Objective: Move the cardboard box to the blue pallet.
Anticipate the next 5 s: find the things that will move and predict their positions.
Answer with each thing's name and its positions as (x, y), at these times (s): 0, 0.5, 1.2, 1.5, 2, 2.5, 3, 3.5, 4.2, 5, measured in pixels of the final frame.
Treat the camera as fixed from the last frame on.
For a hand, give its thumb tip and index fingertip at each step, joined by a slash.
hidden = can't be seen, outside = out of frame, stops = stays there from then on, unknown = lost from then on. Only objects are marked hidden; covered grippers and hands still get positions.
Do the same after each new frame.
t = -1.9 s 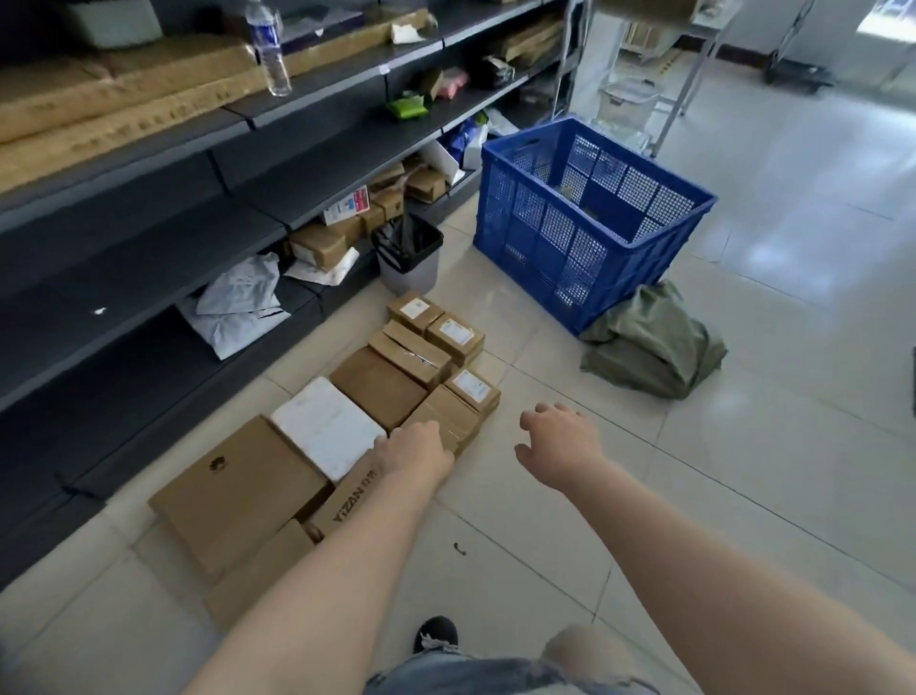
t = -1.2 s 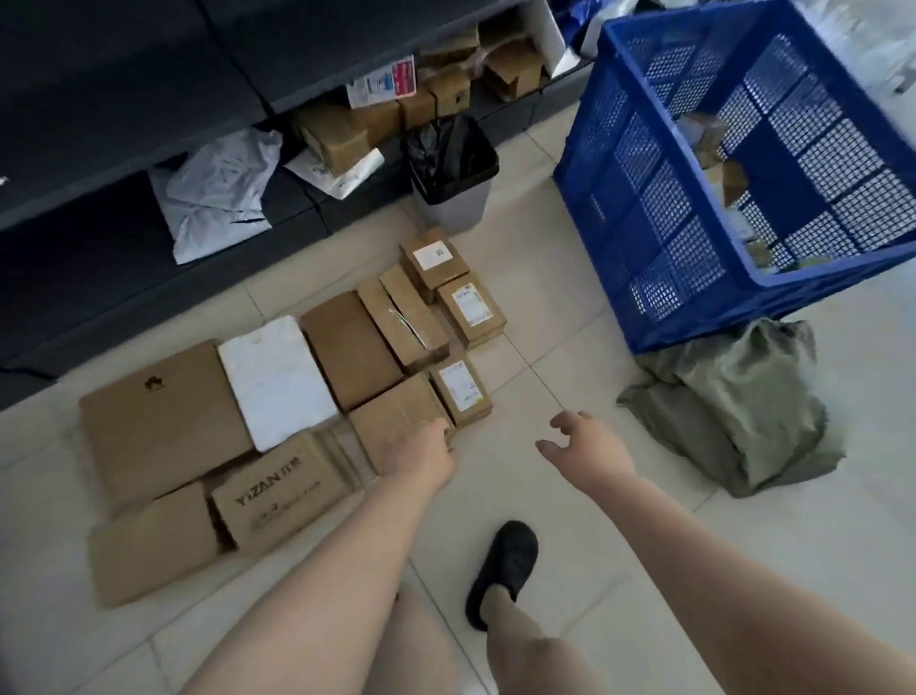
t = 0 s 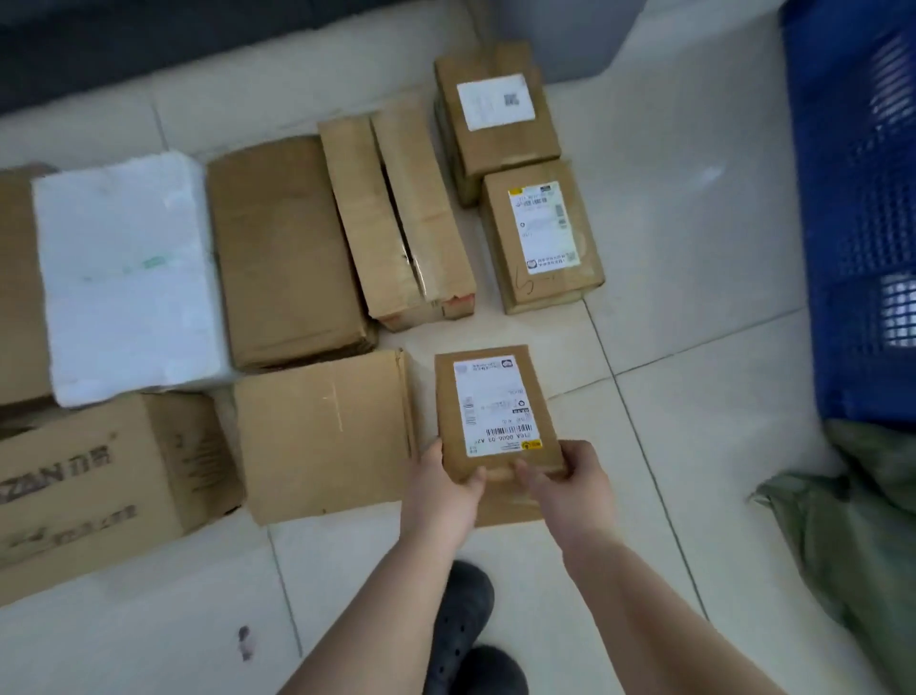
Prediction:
small cardboard box with white shipping label: (494, 410) hidden hidden hidden hidden hidden hidden hidden outside outside

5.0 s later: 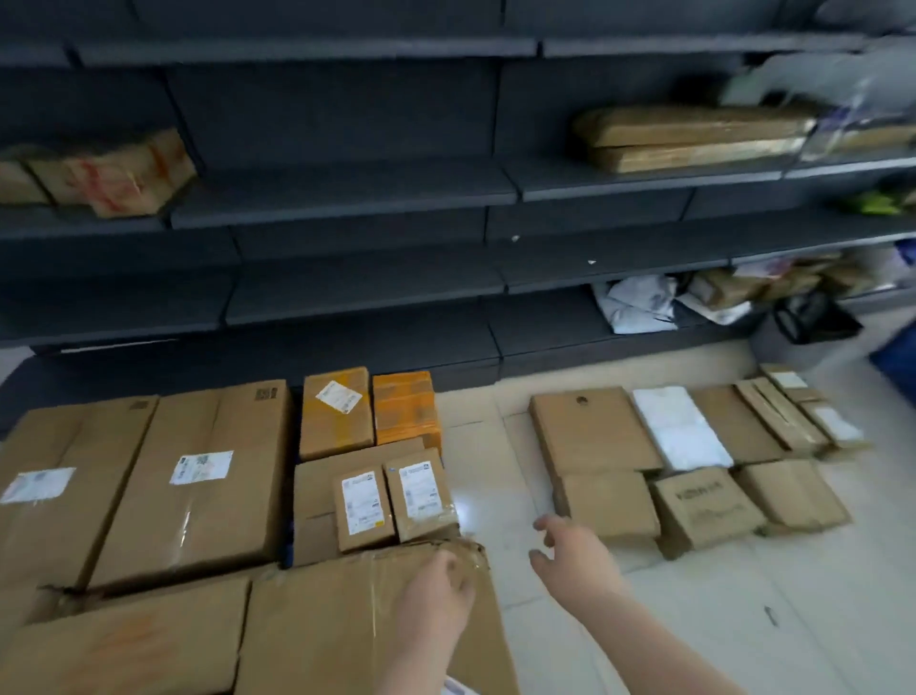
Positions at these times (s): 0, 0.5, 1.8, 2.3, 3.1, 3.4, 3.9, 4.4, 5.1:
plain squarish taped cardboard box: (794, 494) (794, 494) (794, 494) (795, 489) (875, 415) outside outside hidden hidden
left hand: (467, 578)/(461, 558) outside outside (818, 493)/(786, 484) outside/(870, 427) outside outside unknown
right hand: (532, 548)/(531, 522) outside outside (847, 497)/(854, 490) outside outside outside outside unknown

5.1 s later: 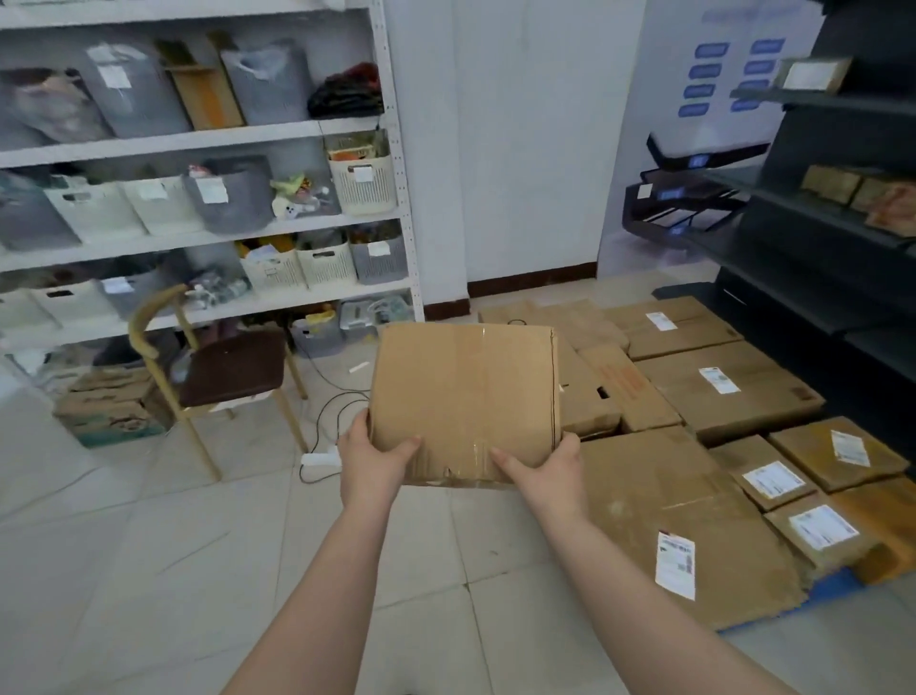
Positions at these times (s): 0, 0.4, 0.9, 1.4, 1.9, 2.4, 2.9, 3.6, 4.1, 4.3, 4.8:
plain squarish taped cardboard box: (465, 403) (510, 348) (560, 298) (642, 325) (709, 378) (722, 435) (717, 445) (733, 438) stops
left hand: (421, 434)/(377, 404) (464, 344)/(446, 326) (525, 281)/(507, 266) (609, 292)/(599, 283) (680, 337)/(675, 326) (687, 396)/(695, 383) (681, 399)/(677, 394) (671, 331)/(666, 330) (682, 447)/(681, 444) (703, 503)/(710, 514) outside
right hand: (493, 446)/(550, 435) (508, 368)/(556, 384) (557, 300)/(592, 320) (631, 308)/(655, 333) (695, 358)/(726, 383) (707, 425)/(732, 448) (705, 433)/(735, 453) (692, 359)/(704, 372) (675, 479)/(696, 510) (690, 571)/(718, 609) outside

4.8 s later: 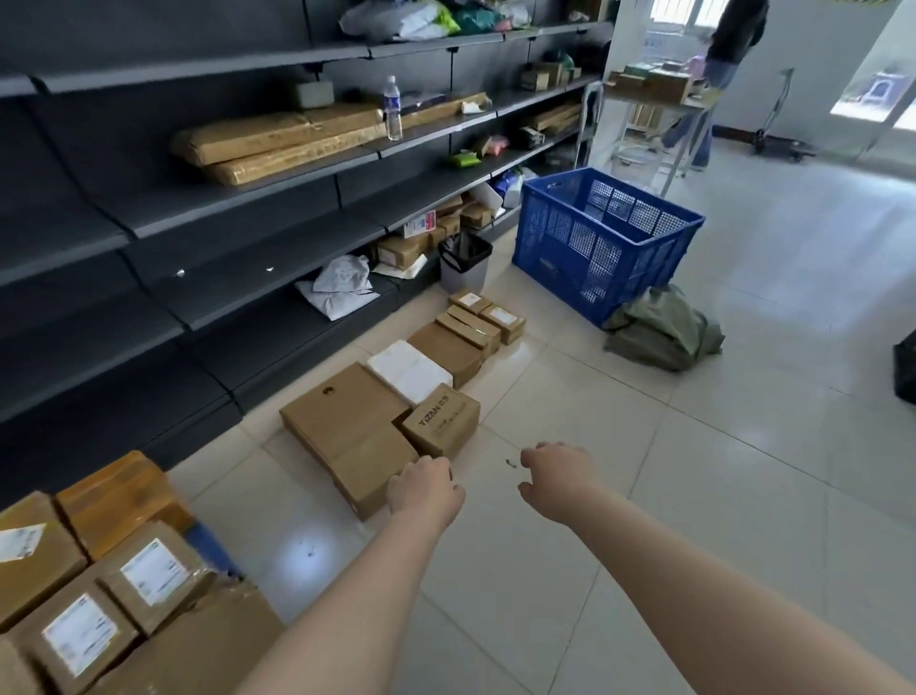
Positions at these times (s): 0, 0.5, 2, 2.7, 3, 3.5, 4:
YiZAN printed cardboard box: (441, 421) (441, 421) (439, 364) (257, 646) outside hidden hidden
left hand: (454, 478)/(447, 476) (474, 370)/(466, 378) (434, 384)/(410, 400) outside unknown
right hand: (522, 472)/(523, 458) (525, 356)/(522, 353) (468, 362)/(480, 350) (360, 575)/(349, 502) outside unknown

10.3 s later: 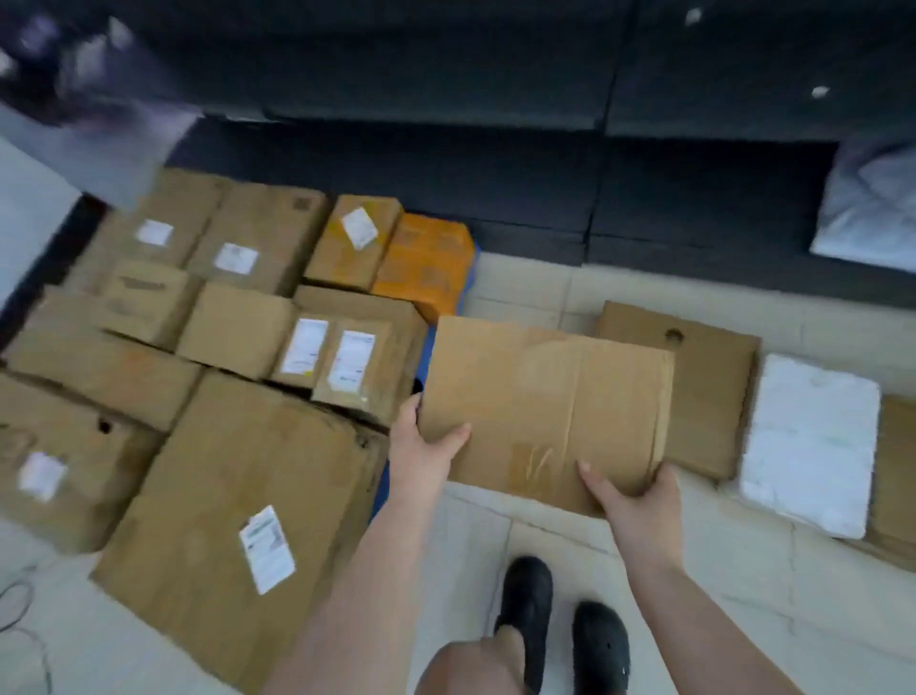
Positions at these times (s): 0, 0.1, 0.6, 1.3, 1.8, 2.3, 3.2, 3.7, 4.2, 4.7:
plain rectangular taped cardboard box: (547, 413) (474, 400) outside outside outside outside outside (3, 230) (52, 254) outside
left hand: (472, 425)/(431, 397) (380, 436)/(331, 407) outside outside outside outside outside (11, 242)/(18, 224) (57, 275)/(67, 265) outside
right hand: (576, 463)/(630, 463) (520, 457)/(587, 440) outside outside outside outside outside (32, 251)/(67, 249) (97, 281)/(125, 286) outside

